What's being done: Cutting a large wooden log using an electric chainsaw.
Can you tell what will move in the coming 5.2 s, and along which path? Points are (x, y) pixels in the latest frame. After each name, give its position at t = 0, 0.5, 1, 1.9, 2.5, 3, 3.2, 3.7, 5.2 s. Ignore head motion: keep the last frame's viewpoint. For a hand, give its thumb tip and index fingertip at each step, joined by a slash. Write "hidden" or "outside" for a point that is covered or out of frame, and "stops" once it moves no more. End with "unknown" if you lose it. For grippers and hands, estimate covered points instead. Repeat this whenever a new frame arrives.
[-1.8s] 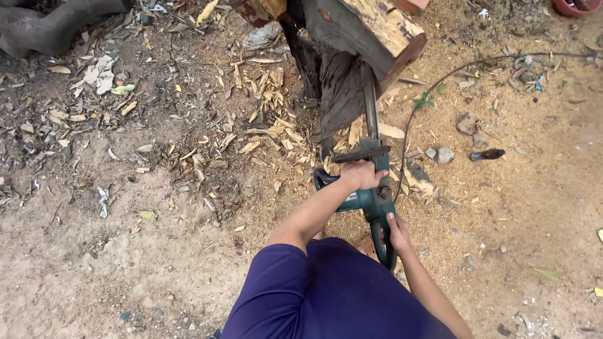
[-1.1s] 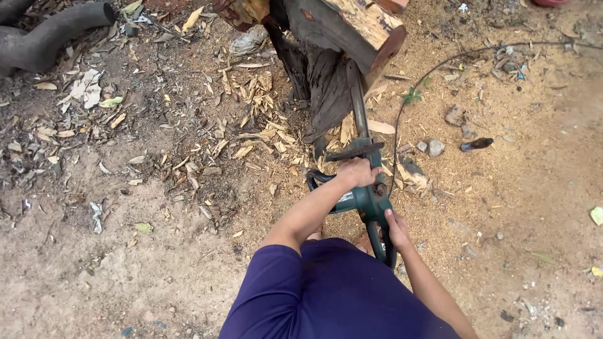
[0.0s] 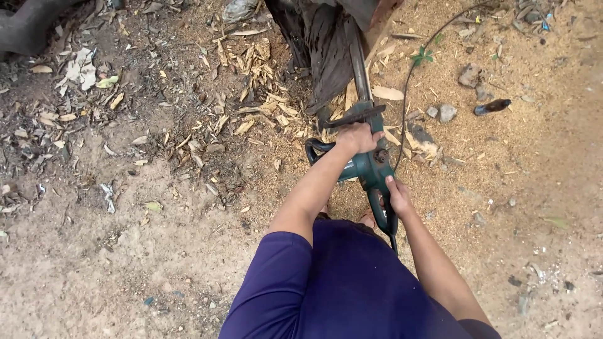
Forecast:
green electric chainsaw: (372, 154) (365, 156) (349, 157) (361, 156) (361, 153) (346, 176) (336, 179) (345, 174) (336, 154)
left hand: (381, 132)/(365, 134) (376, 134)/(361, 135) (360, 139)/(344, 139) (371, 131)/(358, 137) (371, 130)/(356, 131) (344, 157)/(335, 163) (332, 167)/(319, 176) (339, 156)/(331, 162) (343, 136)/(334, 134)
right hand: (388, 174)/(382, 184) (382, 176)/(374, 187) (360, 179)/(353, 190) (377, 177)/(371, 187) (380, 173)/(373, 187) (364, 199)/(373, 197) (350, 214)/(365, 200) (357, 206)/(378, 196) (339, 180)/(338, 192)

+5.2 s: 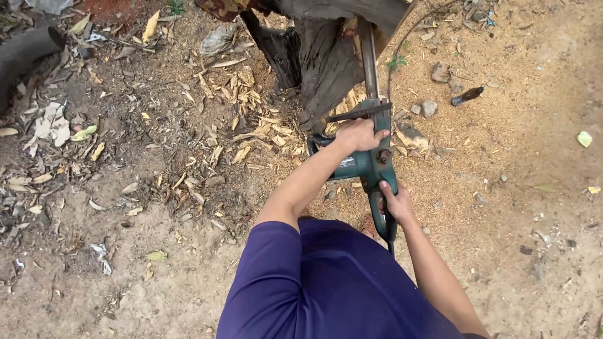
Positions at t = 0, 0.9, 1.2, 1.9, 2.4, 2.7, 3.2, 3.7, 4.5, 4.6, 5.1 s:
left hand: (387, 134)/(370, 135) (399, 129)/(379, 132) (401, 128)/(380, 131) (398, 125)/(378, 129) (396, 124)/(375, 128) (393, 123)/(373, 127) (391, 125)/(371, 128) (389, 126)/(369, 129) (387, 128)/(367, 131) stops
right hand: (382, 180)/(380, 193) (393, 175)/(391, 190) (395, 173)/(393, 187) (393, 171)/(392, 185) (389, 170)/(388, 185) (388, 172)/(386, 187) (383, 172)/(381, 187) (380, 173)/(380, 186) (377, 173)/(375, 188) stops

